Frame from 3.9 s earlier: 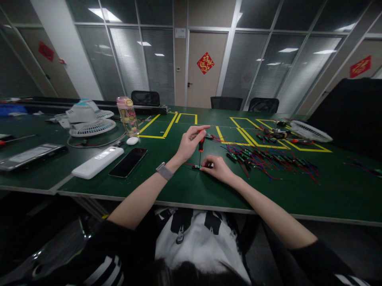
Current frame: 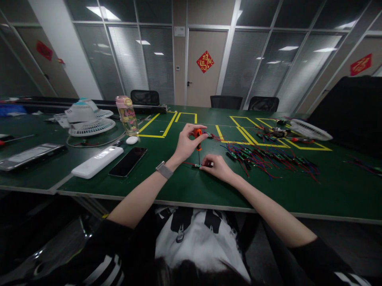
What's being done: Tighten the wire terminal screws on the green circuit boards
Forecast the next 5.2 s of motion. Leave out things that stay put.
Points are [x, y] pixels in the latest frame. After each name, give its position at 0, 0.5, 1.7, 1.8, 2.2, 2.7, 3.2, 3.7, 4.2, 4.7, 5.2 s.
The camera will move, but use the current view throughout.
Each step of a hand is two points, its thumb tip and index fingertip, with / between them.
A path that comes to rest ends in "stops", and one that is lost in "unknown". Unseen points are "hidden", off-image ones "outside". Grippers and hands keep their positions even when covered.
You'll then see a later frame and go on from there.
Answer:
left hand: [207, 134]/[206, 128] [206, 134]/[207, 129] [197, 129]/[205, 125] [198, 129]/[204, 122] [203, 132]/[208, 128] [205, 140]/[212, 132] [205, 141]/[213, 133] [205, 133]/[210, 128] [207, 139]/[213, 128] stops

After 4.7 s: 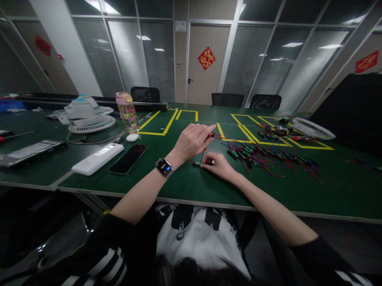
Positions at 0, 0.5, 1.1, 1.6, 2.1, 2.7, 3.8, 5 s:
orange and black screwdriver: [205, 146] [206, 144] [204, 143] [202, 141] [200, 141] [200, 139] [199, 138] [202, 138]
left hand: [211, 139]/[214, 128] [211, 138]/[214, 128] [208, 132]/[214, 129] [204, 128]/[210, 123] [207, 130]/[208, 125] [201, 128]/[205, 120] [199, 128]/[202, 120] [204, 128]/[208, 120]

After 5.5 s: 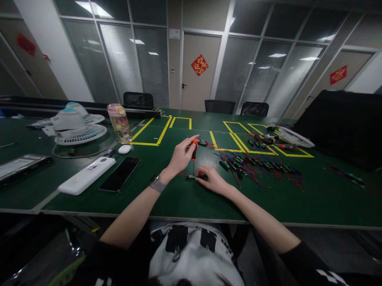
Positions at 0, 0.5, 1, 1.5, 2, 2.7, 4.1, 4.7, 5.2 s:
left hand: [196, 144]/[200, 136] [197, 143]/[202, 137] [195, 143]/[201, 138] [197, 144]/[200, 138] [201, 148]/[204, 144] [200, 147]/[202, 141] [200, 147]/[201, 142] [195, 143]/[202, 138] [194, 142]/[199, 135]

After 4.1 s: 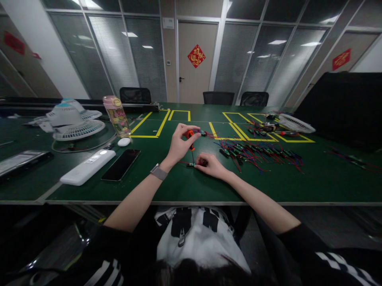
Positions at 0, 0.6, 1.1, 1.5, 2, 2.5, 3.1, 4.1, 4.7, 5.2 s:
left hand: [199, 133]/[199, 129] [193, 130]/[200, 125] [192, 129]/[198, 122] [192, 129]/[199, 122] [196, 132]/[201, 125] [201, 136]/[202, 127] [197, 132]/[203, 126] stops

